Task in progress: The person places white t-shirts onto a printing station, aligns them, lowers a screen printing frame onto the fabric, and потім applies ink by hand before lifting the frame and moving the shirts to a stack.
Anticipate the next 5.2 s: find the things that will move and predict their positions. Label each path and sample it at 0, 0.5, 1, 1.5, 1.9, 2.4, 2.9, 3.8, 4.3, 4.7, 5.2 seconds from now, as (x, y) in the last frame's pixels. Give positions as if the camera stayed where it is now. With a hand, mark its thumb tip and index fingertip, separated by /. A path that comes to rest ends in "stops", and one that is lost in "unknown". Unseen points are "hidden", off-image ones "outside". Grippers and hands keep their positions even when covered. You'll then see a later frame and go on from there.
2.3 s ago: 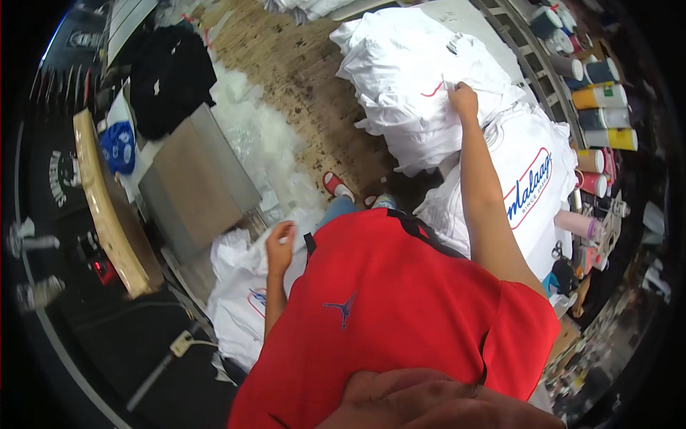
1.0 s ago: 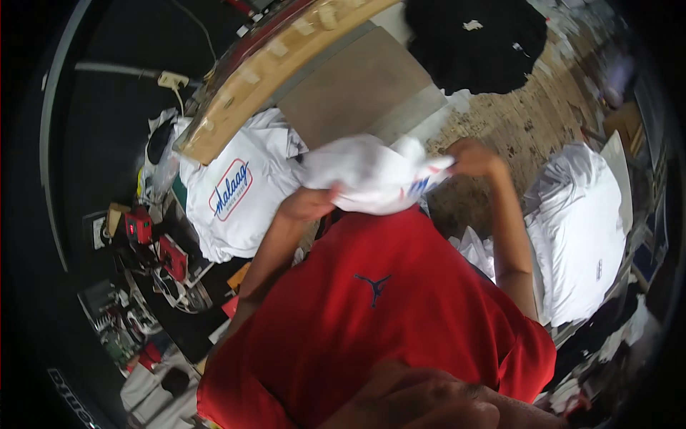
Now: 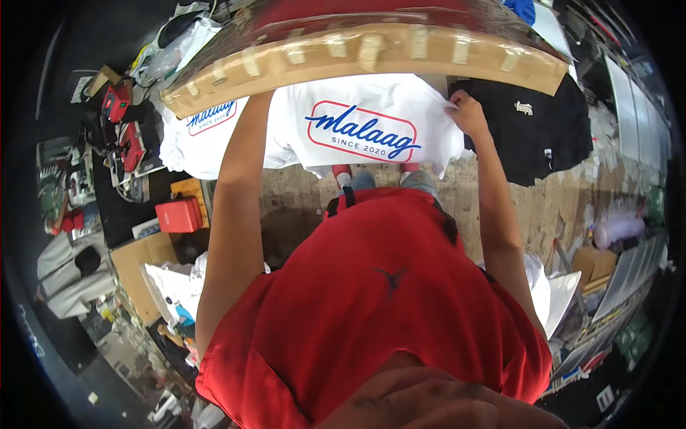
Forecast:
white Malaag t-shirt: (364, 127) (365, 134) (367, 153) (378, 180) (371, 168) (369, 164) (377, 124) (375, 123) (379, 123) (372, 142) (375, 112)
left hand: (295, 69)/(290, 59) (274, 103)/(270, 98) (283, 164)/(281, 158) (313, 221)/(317, 217) (285, 187)/(280, 185) (255, 180)/(248, 175) (304, 84)/(290, 76) (289, 88)/(292, 89) (289, 97)/(286, 95) (260, 144)/(259, 140) (260, 61)/(256, 55)
right hand: (446, 109)/(452, 102) (454, 114)/(452, 111) (461, 144)/(461, 136) (458, 204)/(460, 196) (473, 160)/(472, 157) (510, 147)/(511, 143) (438, 76)/(443, 64) (440, 64)/(440, 59) (455, 75)/(461, 71) (491, 137)/(491, 130) (465, 44)/(468, 36)

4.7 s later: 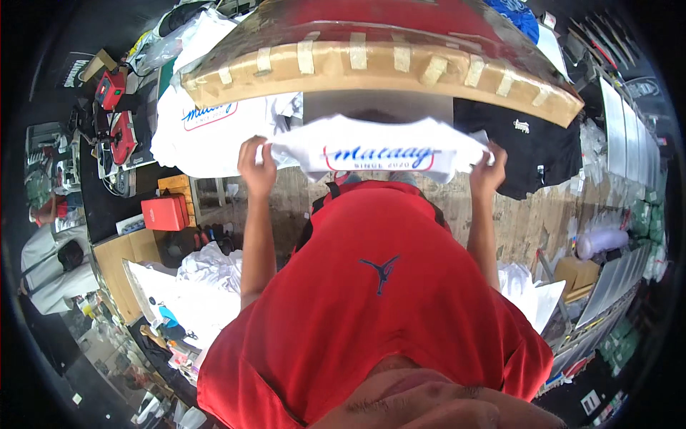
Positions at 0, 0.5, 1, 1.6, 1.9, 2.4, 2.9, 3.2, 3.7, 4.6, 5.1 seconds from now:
white Malaag t-shirt: (379, 150) (380, 120) (375, 138) (376, 133) (378, 127) (479, 108) stops
red heat press lid with handle: (381, 38) (381, 38) (381, 38) (381, 38) (381, 38) (381, 38) (377, 95) (376, 81) (379, 81) (380, 83) (378, 87)
left hand: (265, 143)/(264, 139) (268, 57)/(263, 51) (348, 69)/(342, 54) (374, 79)/(362, 61) (334, 117)/(308, 97) (86, 89)/(82, 72) unknown
right hand: (489, 152)/(490, 146) (471, 61)/(474, 54) (426, 68)/(433, 58) (386, 83)/(395, 69) (427, 116)/(451, 100) unknown

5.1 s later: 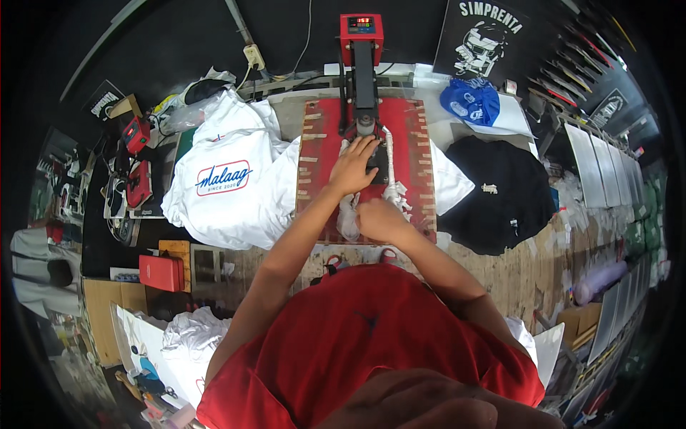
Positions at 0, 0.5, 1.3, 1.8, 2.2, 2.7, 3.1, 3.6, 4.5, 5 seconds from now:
right hand: (362, 219)/(366, 218) (366, 216)/(369, 212) (368, 212)/(371, 210) (372, 210)/(377, 205) (374, 207)/(376, 206) (371, 207)/(369, 205) (369, 212)/(368, 208) stops

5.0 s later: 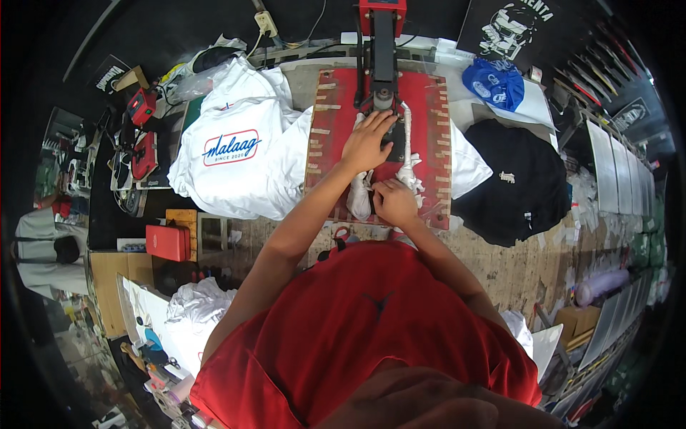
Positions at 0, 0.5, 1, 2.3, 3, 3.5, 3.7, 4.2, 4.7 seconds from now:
white Malaag t-shirt: (468, 165) (468, 165) (468, 165) (468, 165) (374, 225) (374, 219) (374, 229) (386, 205) (387, 188)
red heat press lid with handle: (379, 146) (379, 146) (380, 147) (403, 96) stops
right hand: (378, 193)/(378, 190) (378, 193)/(378, 190) (364, 208)/(376, 198) (500, 182)/(490, 186) (464, 204)/(463, 197) (463, 223)/(461, 206) (447, 253)/(443, 237) (463, 189)/(468, 182) (450, 150)/(453, 142)

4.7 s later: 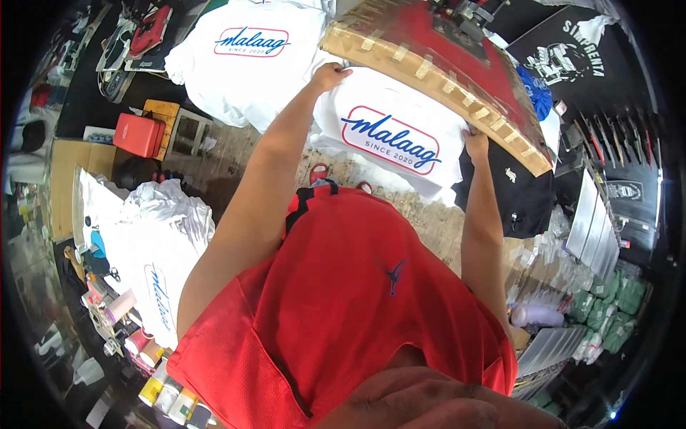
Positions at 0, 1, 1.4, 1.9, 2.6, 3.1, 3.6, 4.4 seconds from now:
white Malaag t-shirt: (390, 137) (226, 101) (184, 79) (234, 34) (225, 22) (219, 33) (216, 29) (278, 29)
left hand: (349, 73)/(342, 72) (151, 116)/(152, 115) (148, 95)/(148, 95) (208, 9)/(202, 12) (173, 64)/(172, 69) (228, 21)/(227, 11) (244, 17)/(245, 5) (257, 122)/(273, 117)
right hand: (467, 127)/(472, 121) (348, 108)/(347, 99) (316, 87)/(321, 84) (334, 10)/(346, 16) (345, 35)/(348, 28) (292, 53)/(309, 48) (288, 234)/(294, 242) (259, 335)/(260, 339)

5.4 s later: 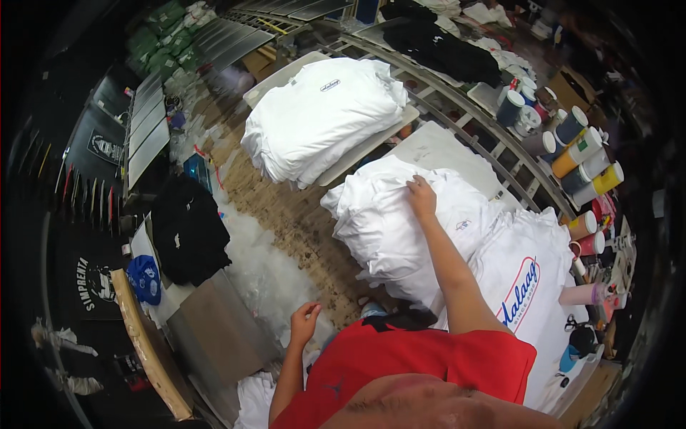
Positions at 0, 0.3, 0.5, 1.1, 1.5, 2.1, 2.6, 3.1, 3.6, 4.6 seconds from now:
white Malaag t-shirt: (413, 220) (410, 220) (408, 218) (274, 332) (246, 294) (254, 302) (235, 320) (239, 324) (247, 318) (243, 321)
left hand: (319, 307)/(318, 304) (319, 296)/(319, 293) (312, 301)/(313, 298) (262, 321)/(246, 316) (272, 336)/(263, 329) (291, 346)/(292, 355) (247, 385)/(240, 398) (239, 319)/(226, 330) (245, 380)/(248, 387) (223, 316)/(220, 322)
right hand: (410, 187)/(409, 180) (416, 188)/(416, 189) (406, 182)/(408, 188) (264, 342)/(252, 338) (204, 294)/(187, 287) (222, 262)/(225, 260) (184, 293)/(179, 292) (233, 318)/(220, 324) (196, 290)/(199, 290) (213, 282)/(208, 285)

